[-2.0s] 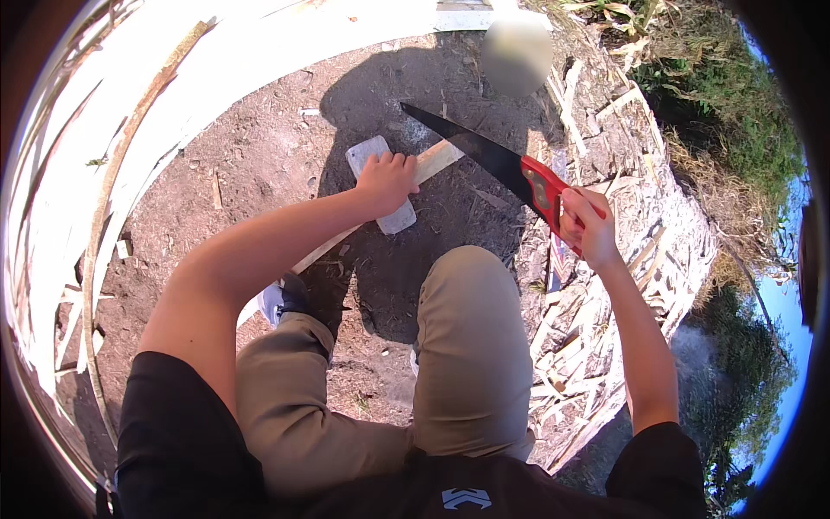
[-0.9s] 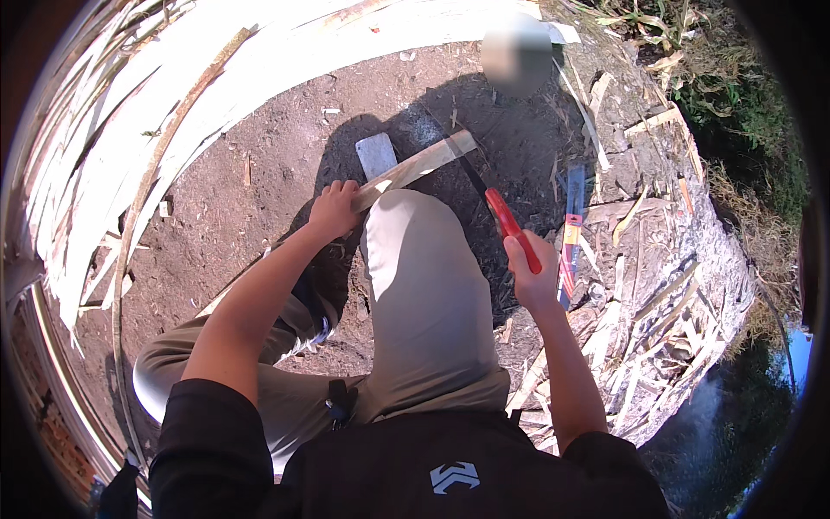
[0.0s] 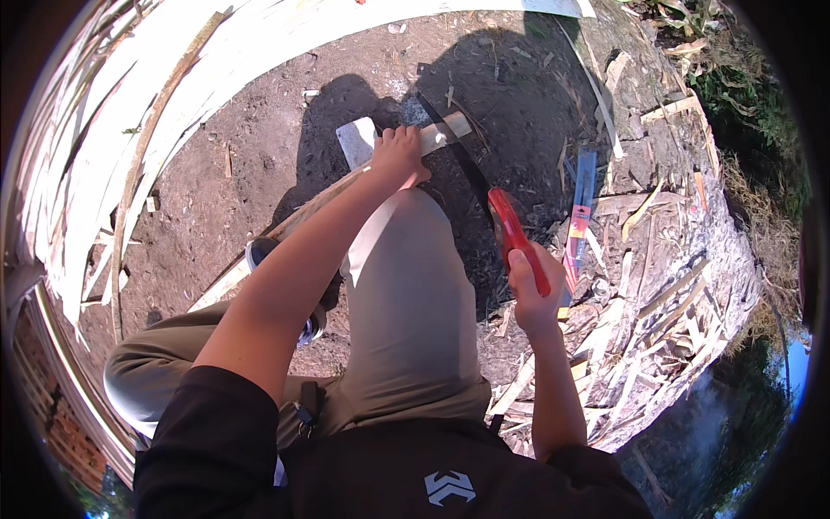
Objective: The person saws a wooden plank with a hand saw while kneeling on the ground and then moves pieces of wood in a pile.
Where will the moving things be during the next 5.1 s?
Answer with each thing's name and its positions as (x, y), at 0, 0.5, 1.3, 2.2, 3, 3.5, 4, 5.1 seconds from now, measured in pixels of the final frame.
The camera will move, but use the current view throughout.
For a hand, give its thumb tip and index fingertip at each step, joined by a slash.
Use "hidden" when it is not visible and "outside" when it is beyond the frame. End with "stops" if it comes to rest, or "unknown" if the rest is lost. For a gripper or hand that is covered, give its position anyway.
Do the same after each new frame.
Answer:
hand saw with red handle: (490, 192) (488, 211) (494, 204) (463, 171) (475, 204) (477, 189) (470, 187) (482, 214)
right hand: (514, 250)/(514, 270) (507, 279)/(513, 293) (525, 269)/(525, 293) (485, 226)/(493, 240) (489, 264)/(495, 273) (493, 248)/(499, 261) (482, 245)/(488, 257) (489, 268)/(495, 277)

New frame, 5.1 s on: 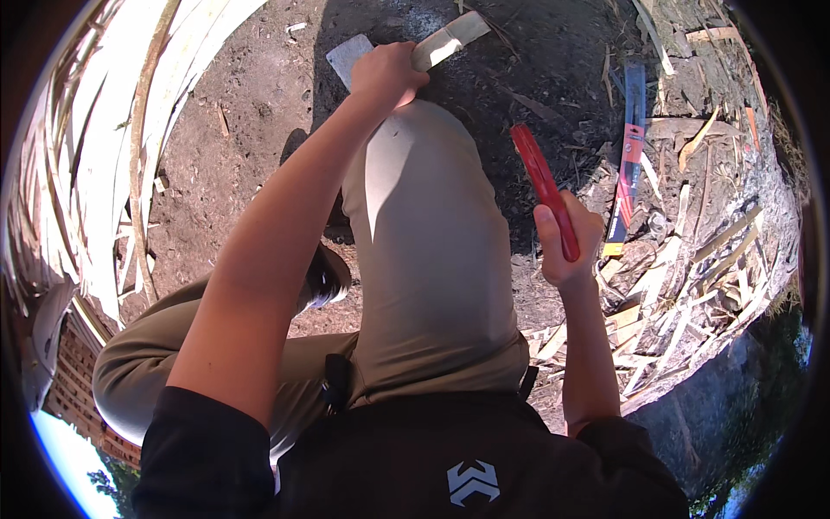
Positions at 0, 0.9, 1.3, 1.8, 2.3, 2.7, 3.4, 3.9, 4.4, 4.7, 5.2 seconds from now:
hand saw with red handle: (517, 127) (508, 102) (490, 91) (524, 144) (508, 129) (515, 157) (546, 135) (510, 116) (534, 149) (520, 116) (524, 142)
left hand: (420, 78)/(418, 53) (420, 79)/(417, 53) (420, 79)/(418, 54) (417, 80)/(413, 52) (414, 78)/(408, 46) (409, 76)/(404, 59) (400, 71)/(402, 59) (405, 74)/(407, 59) (406, 78)/(406, 57) (406, 77)/(404, 50) (412, 82)/(412, 53)
right hand: (532, 197)/(540, 209) (537, 182)/(545, 199) (514, 168)/(523, 176) (546, 232)/(551, 228) (529, 190)/(526, 211) (527, 232)/(532, 236) (578, 207)/(576, 226) (541, 185)/(542, 203) (561, 217)/(557, 233) (546, 186)/(552, 213) (555, 215)/(557, 230)

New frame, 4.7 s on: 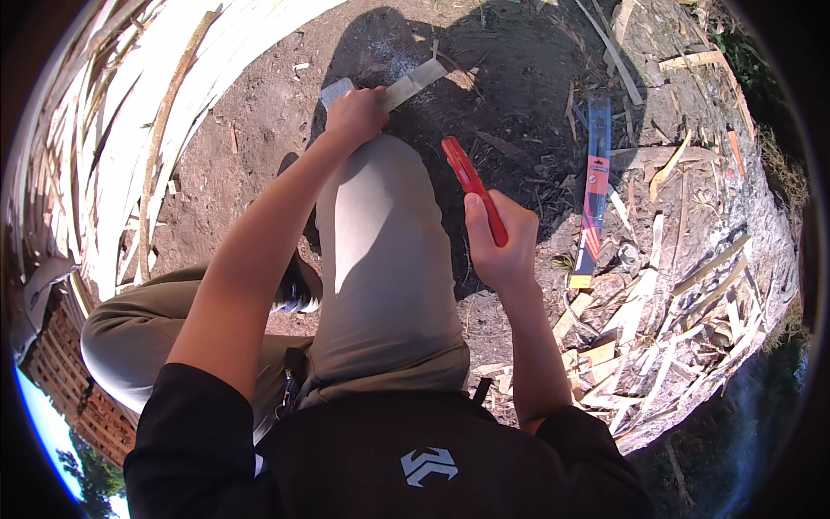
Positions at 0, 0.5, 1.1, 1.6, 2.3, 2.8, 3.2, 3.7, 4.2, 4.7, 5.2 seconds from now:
hand saw with red handle: (447, 140) (461, 165) (470, 163) (441, 129) (478, 165) (474, 184) (457, 151) (477, 188) (468, 190) (457, 187) (509, 201)
long narrow wooden plank: (396, 93) (399, 98) (401, 98) (402, 97) (398, 99) (392, 99) (396, 100) (392, 101) (376, 96) (380, 98) (386, 102)
right hand: (471, 199)/(480, 224) (486, 227)/(492, 243) (495, 213)/(498, 231) (471, 187)/(477, 208) (505, 228)/(505, 234) (494, 249)/(497, 258) (476, 208)/(481, 220) (491, 255)/(496, 264) (500, 260)/(506, 267) (492, 267)/(500, 275) (535, 287)/(535, 294)

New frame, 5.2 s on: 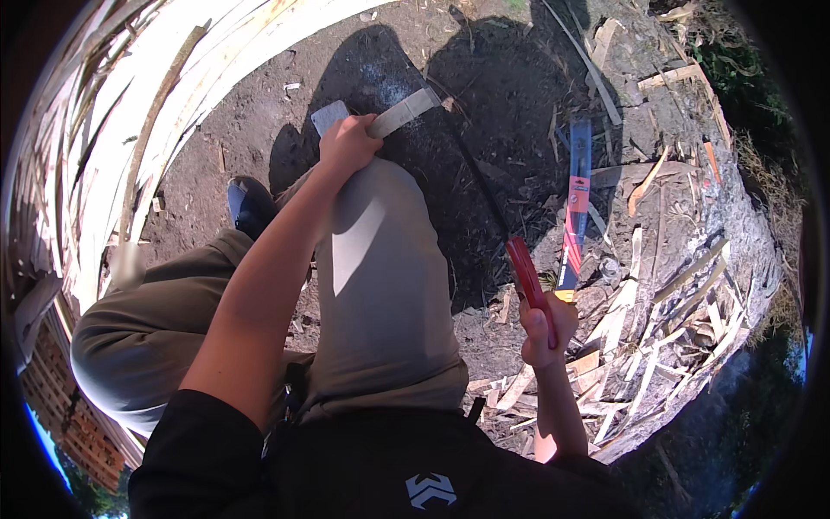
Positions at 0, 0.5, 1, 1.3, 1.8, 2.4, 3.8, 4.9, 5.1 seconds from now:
hand saw with red handle: (503, 227) (456, 159) (430, 149) (467, 190) (451, 180) (445, 175) (456, 211) (468, 205) (426, 137)
left hand: (379, 142)/(376, 116) (381, 142)/(380, 117) (380, 142)/(381, 117) (382, 146)/(387, 131) (382, 144)/(382, 116) stops
right hand: (529, 307)/(527, 313) (484, 215)/(486, 230) (459, 199)/(466, 216) (490, 245)/(489, 253) (464, 224)/(467, 232) (469, 231)/(473, 242) (476, 268)/(480, 272) (483, 256)/(483, 261) (443, 186)/(450, 199)

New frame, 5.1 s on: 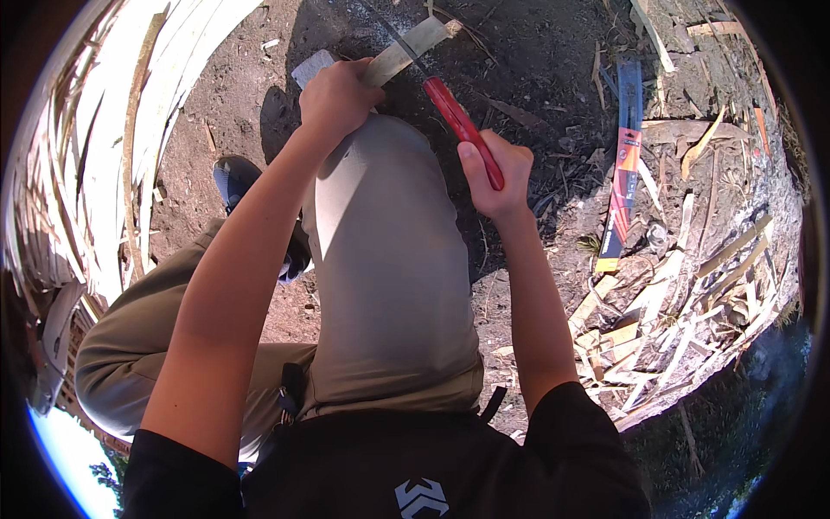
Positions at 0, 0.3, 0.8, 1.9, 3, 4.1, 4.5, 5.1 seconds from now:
hand saw with red handle: (432, 83) (465, 141) (428, 73) (497, 169) (459, 100) (455, 113) (492, 169) (493, 173)
right hand: (461, 145)/(472, 160) (491, 207)/(498, 213) (462, 134)/(474, 152) (523, 243)/(523, 247) (486, 162)/(494, 173) (491, 176)/(498, 187) (524, 246)/(523, 240) (523, 250)/(524, 245)

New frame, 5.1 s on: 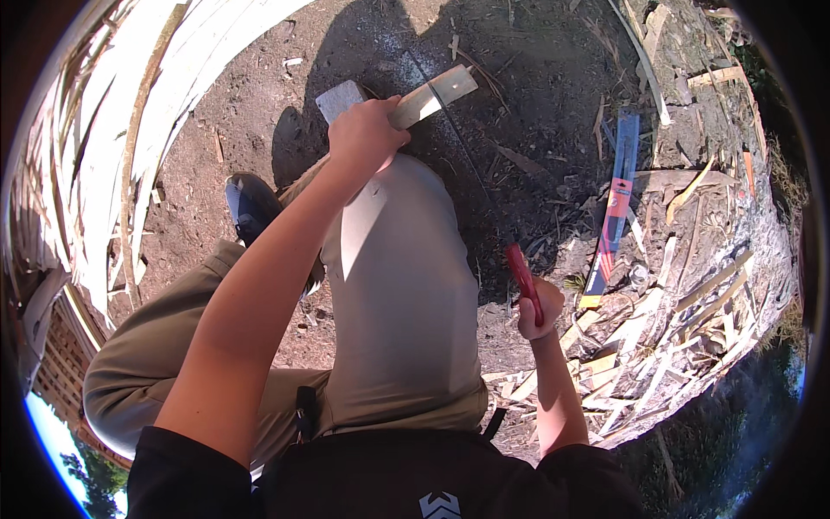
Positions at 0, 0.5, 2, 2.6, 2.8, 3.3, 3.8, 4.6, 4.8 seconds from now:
hand saw with red handle: (498, 218) (482, 198) (458, 130) (465, 141) (472, 159) (448, 117) (481, 182) (460, 131) (465, 152)
right hand: (520, 290)/(520, 285) (500, 261)/(503, 260) (479, 187)/(483, 196) (490, 215)/(497, 225) (488, 230)/(491, 236) (475, 185)/(481, 199) (493, 242)/(498, 247) (485, 204)/(487, 220) (487, 227)/(492, 240)

